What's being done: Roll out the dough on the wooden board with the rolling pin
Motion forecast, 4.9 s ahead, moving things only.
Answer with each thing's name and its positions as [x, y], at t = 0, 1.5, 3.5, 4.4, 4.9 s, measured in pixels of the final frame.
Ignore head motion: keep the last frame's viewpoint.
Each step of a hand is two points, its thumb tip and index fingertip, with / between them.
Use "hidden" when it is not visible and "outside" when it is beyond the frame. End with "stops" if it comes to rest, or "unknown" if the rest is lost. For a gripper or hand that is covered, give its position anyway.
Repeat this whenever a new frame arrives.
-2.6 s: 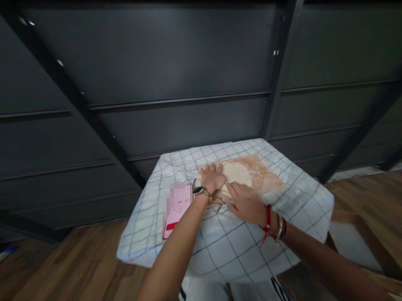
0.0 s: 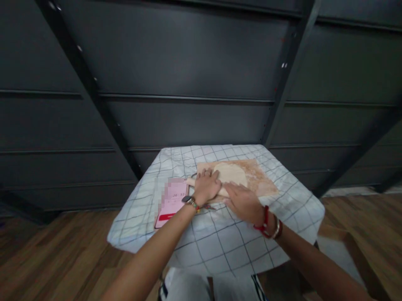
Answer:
wooden rolling pin: [222, 191] [231, 176] [224, 171] [222, 166] [222, 168]
right hand: [225, 194]/[224, 183] [242, 179]/[242, 174] [229, 166]/[227, 166] unknown

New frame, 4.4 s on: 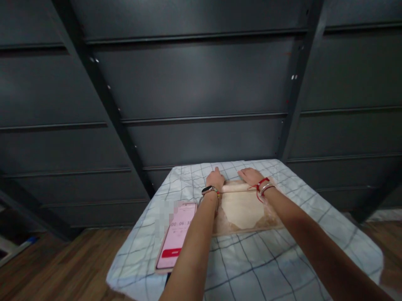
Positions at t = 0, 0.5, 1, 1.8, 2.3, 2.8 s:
wooden rolling pin: [236, 187] [235, 189] [237, 198] [236, 188] [239, 202] [235, 192]
left hand: [220, 176]/[218, 170] [223, 181]/[220, 176] [227, 191]/[226, 186] unknown

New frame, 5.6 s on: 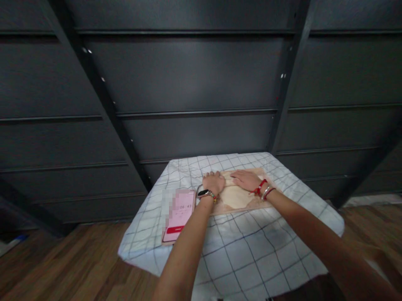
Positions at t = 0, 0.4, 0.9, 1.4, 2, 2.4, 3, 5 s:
right hand: [233, 181]/[230, 177] [237, 187]/[233, 180] [231, 168]/[231, 170] [233, 174]/[232, 174] [237, 186]/[234, 178] [232, 168]/[231, 167] [233, 171]/[232, 172] [235, 188]/[234, 180]

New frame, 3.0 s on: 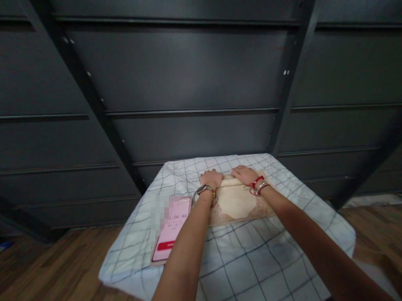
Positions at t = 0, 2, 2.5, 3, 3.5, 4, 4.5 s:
left hand: [219, 174]/[216, 175] [221, 182]/[218, 181] unknown
right hand: [233, 175]/[232, 175] [235, 194]/[234, 185] [230, 171]/[229, 170] [231, 175]/[231, 176] [235, 193]/[234, 185] [229, 175]/[228, 173] [229, 174]/[229, 173]

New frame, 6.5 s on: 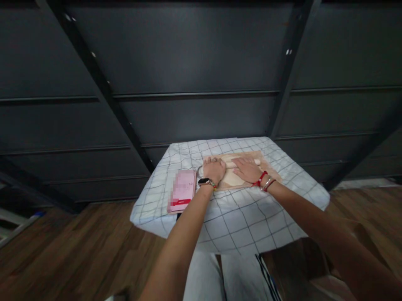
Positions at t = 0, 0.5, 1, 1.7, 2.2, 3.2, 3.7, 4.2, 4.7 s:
wooden rolling pin: [231, 166] [228, 161] [227, 158] [228, 161] [226, 157] [231, 165] [227, 157] [227, 159] [230, 162]
right hand: [234, 170]/[233, 162] [229, 161]/[228, 155] [227, 149]/[226, 148] [229, 163]/[228, 158] [225, 152]/[224, 148] [233, 171]/[232, 162] [225, 150]/[225, 147] [226, 152]/[226, 151] [229, 164]/[231, 160]

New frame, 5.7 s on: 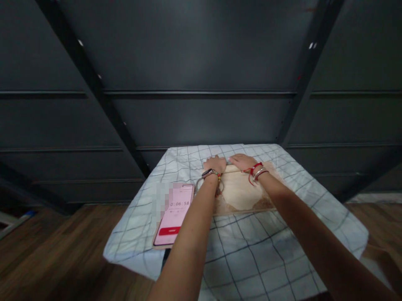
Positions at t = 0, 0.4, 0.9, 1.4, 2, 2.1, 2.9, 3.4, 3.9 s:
right hand: [230, 164]/[230, 160] [233, 171]/[234, 165] [235, 176]/[235, 169] [232, 162]/[232, 159] [232, 170]/[232, 164] [234, 172]/[233, 166] [234, 173]/[234, 166] [229, 161]/[229, 156] [229, 161]/[231, 162]

